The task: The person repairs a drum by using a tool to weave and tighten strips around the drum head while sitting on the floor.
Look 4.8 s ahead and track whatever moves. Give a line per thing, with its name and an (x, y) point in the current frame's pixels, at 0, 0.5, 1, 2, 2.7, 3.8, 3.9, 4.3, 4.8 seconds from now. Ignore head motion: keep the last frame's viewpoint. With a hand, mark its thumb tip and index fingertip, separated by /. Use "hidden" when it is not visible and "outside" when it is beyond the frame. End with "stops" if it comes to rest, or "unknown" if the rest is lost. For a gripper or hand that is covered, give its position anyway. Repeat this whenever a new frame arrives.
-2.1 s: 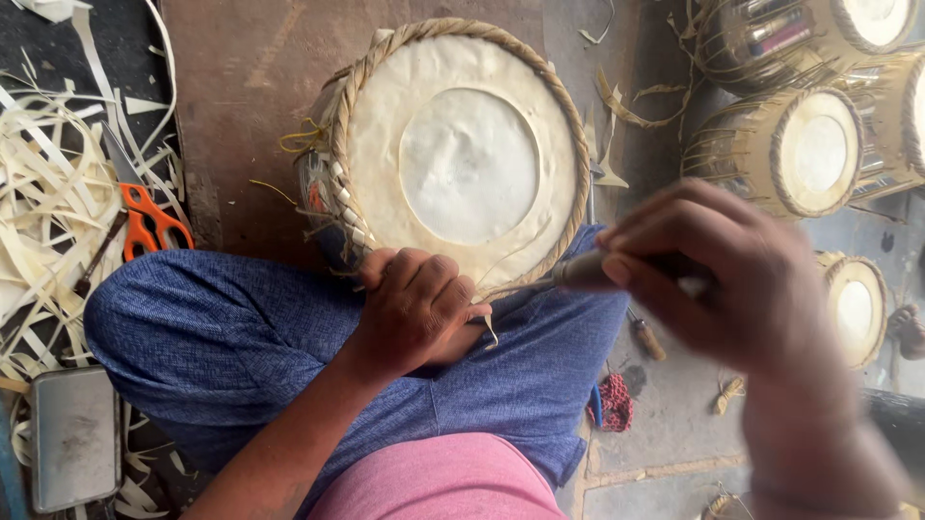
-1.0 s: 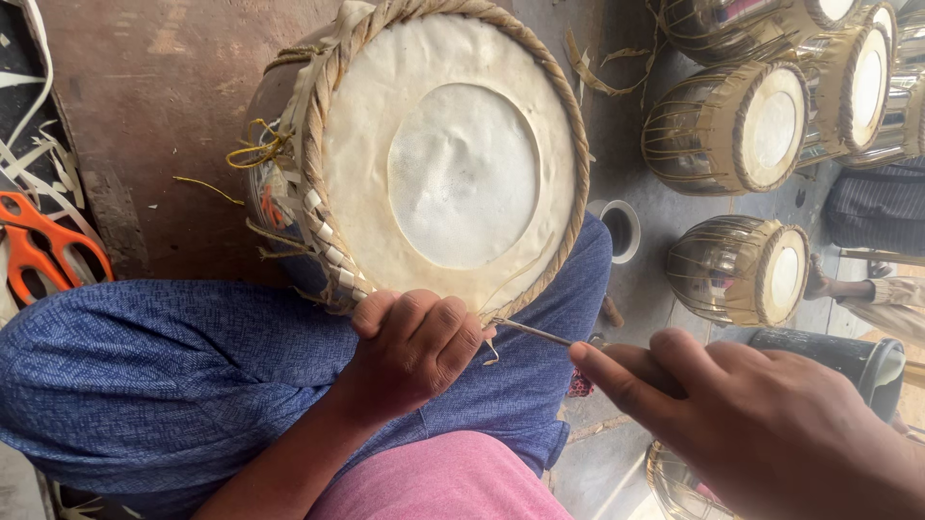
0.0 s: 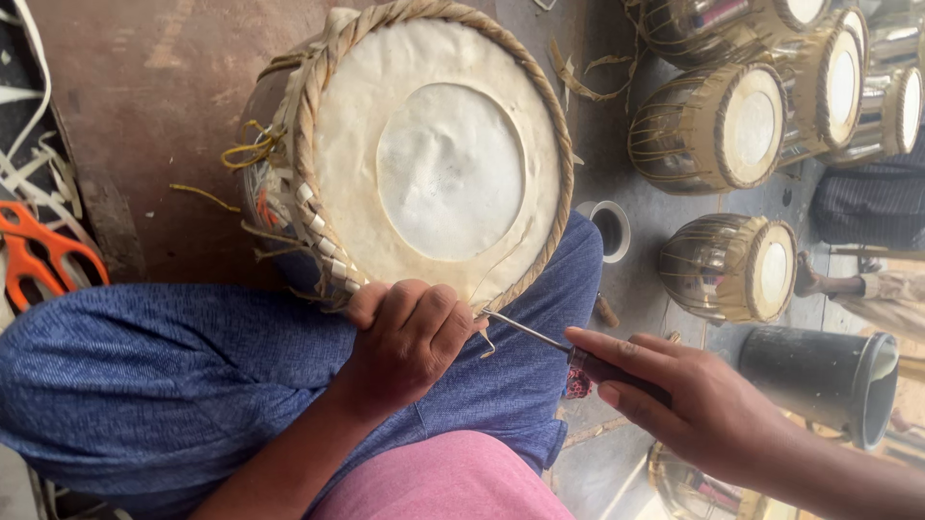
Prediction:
tabla drum with braided rim: (426, 162) (432, 173) (424, 180) (432, 193) (433, 199) (423, 187) (420, 186) (419, 183) (432, 188)
awl with dark wooden handle: (593, 364) (558, 386) (510, 393) (527, 432) (527, 432) (495, 402) (495, 403) (527, 421) (455, 336)
thin rawhide lace: (486, 341) (486, 341) (486, 341) (516, 331) (472, 319) (464, 303) (462, 302) (467, 303) (456, 313)
left hand: (479, 324)/(464, 313) (476, 325)/(462, 317) (473, 321)/(461, 310) (499, 312)/(513, 302) (494, 340)/(480, 344) (461, 301)/(445, 304) (462, 300)/(446, 302) (469, 308)/(455, 306) (446, 314)/(443, 308)
right hand: (595, 389)/(561, 324) (552, 415)/(542, 356) (508, 404)/(497, 351) (544, 365)/(501, 338) (494, 356)/(498, 340) (480, 420)/(456, 350) (480, 420)/(455, 351) (510, 421)/(472, 367) (444, 376)/(421, 363)

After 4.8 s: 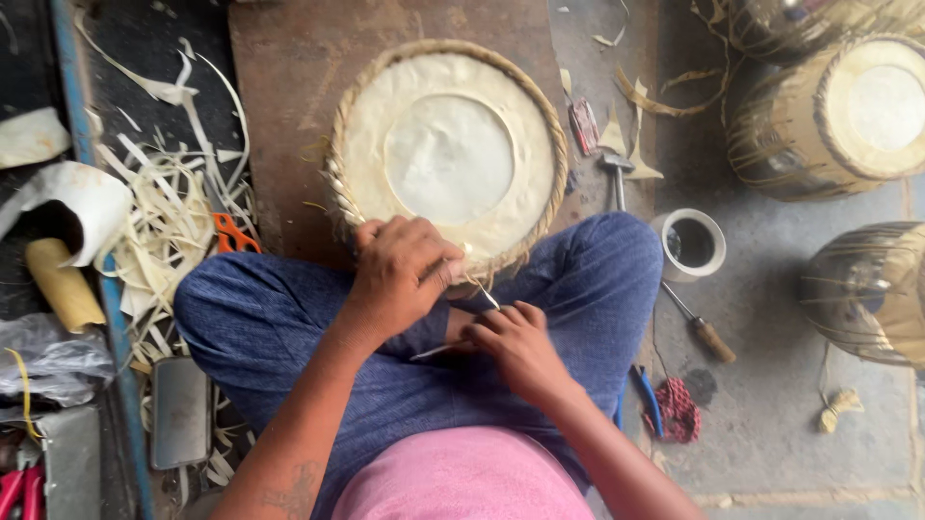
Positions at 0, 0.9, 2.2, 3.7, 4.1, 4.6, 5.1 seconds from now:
tabla drum with braided rim: (447, 166) (451, 164) (449, 160) (442, 153) (441, 149) (435, 143) (429, 140)
awl with dark wooden handle: (491, 303) (442, 345) (442, 345) (544, 240) (534, 229) (535, 223) (518, 214)
thin rawhide lace: (465, 263) (462, 279) (447, 279) (462, 71) (481, 58) stops
left hand: (458, 264)/(455, 258) (443, 277)/(458, 261) (457, 282)/(444, 267) (458, 116)/(449, 114) (499, 157)/(456, 117) (508, 154)/(460, 117) (500, 141)/(453, 113)
right hand: (489, 345)/(469, 331) (458, 315)/(459, 305) (475, 278)/(470, 285) (542, 267)/(554, 215) (528, 260)/(537, 203) (532, 254)/(538, 196) (506, 241)/(522, 190)

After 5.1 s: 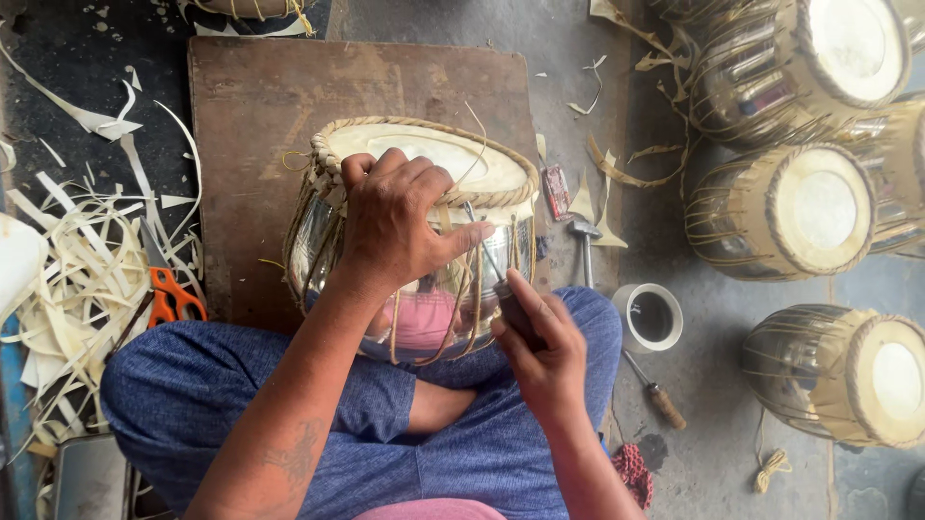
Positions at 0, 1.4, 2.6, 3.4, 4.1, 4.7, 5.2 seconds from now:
tabla drum with braided rim: (419, 224) (407, 280) (410, 276) (417, 263) (420, 258) (413, 221) (418, 249)
awl with dark wooden handle: (510, 303) (483, 387) (487, 408) (487, 408) (493, 383) (476, 312) (461, 415)
thin rawhide lace: (478, 144) (469, 429) (468, 378) (475, 355) (475, 369) (462, 245) (454, 344)
left hand: (495, 233)/(446, 199) (461, 366)/(464, 338) (477, 365)/(468, 352) (483, 349)/(467, 338) (476, 314)/(474, 274) (469, 210)/(467, 165) (454, 299)/(455, 277)
right hand: (497, 329)/(515, 276) (467, 399)/(482, 351) (481, 360)/(490, 347) (492, 338)/(494, 325) (475, 369)/(497, 336) (472, 327)/(468, 290) (467, 396)/(467, 393)

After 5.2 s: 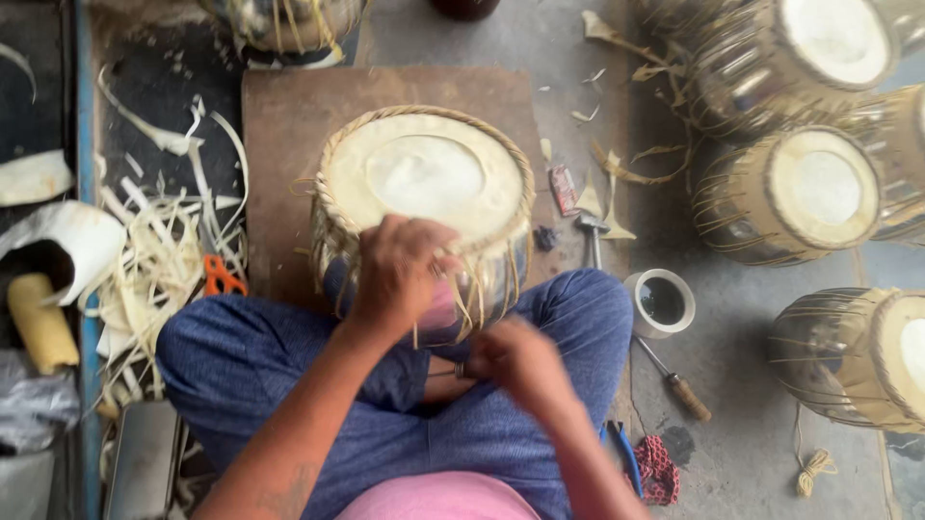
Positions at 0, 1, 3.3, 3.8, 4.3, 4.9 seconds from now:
tabla drum with braided rim: (423, 214) (429, 225) (433, 247) (425, 245) stops
awl with dark wooden handle: (465, 370) hidden hidden (505, 230) (476, 214) (418, 213)
thin rawhide lace: (455, 293) (467, 331) (450, 377) stops
left hand: (455, 259)/(454, 235) (450, 308)/(454, 274) (442, 319)/(440, 307) (439, 321)/(435, 300) (440, 315)/(437, 295) (421, 307)/(419, 293)
right hand: (473, 363)/(473, 360) (472, 342)/(493, 343) unknown

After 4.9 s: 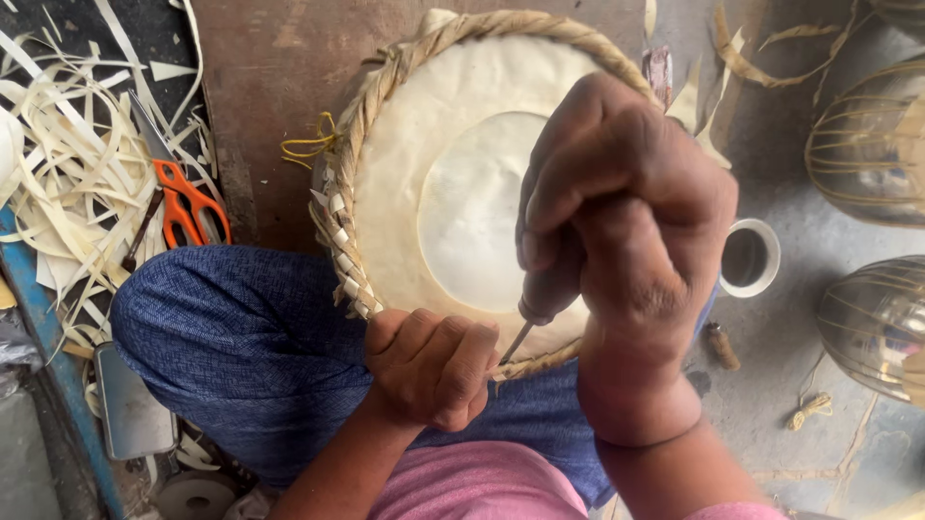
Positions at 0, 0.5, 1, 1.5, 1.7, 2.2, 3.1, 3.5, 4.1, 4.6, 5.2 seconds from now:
tabla drum with braided rim: (484, 195) (491, 197) (488, 216) (493, 227) (524, 216) stops
awl with dark wooden handle: (549, 289) (509, 304) (581, 342) (567, 337) (596, 332) stops
long white hide strip: hidden hidden hidden hidden hidden hidden (42, 62) outside (245, 397) (322, 454) outside
left hand: (484, 332)/(486, 320) (476, 331)/(477, 314) (481, 349)/(482, 341) (485, 362)/(478, 354) (192, 202)/(202, 209) (217, 78)/(220, 76) (134, 110)/(125, 112) outside (242, 405)/(231, 385) (223, 419)/(257, 341) (470, 487)/(480, 438)
right hand: (595, 195)/(568, 261) (490, 187)/(464, 224) (648, 218)/(618, 231) (666, 267)/(651, 213) (659, 333)/(668, 286) (622, 306)/(624, 293) (617, 299)/(620, 294) (617, 314)/(623, 306) (356, 467)/(346, 442) (421, 496)/(411, 485) outside/(512, 483)

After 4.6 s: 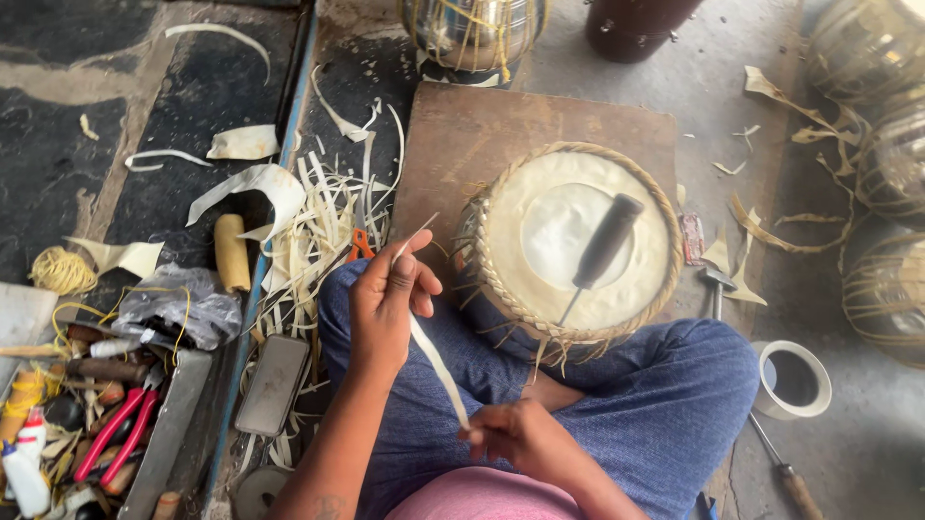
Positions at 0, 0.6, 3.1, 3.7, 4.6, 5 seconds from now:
long white hide strip: (426, 344) (495, 417) (630, 387) (537, 373) (554, 333) (553, 331)
left hand: (408, 257)/(427, 239) (521, 349)/(531, 326) unknown
right hand: (474, 441)/(466, 438) (538, 402)/(548, 334) (623, 411)/(638, 409) (563, 404)/(576, 405) (563, 323)/(563, 315) (560, 323)/(562, 314)

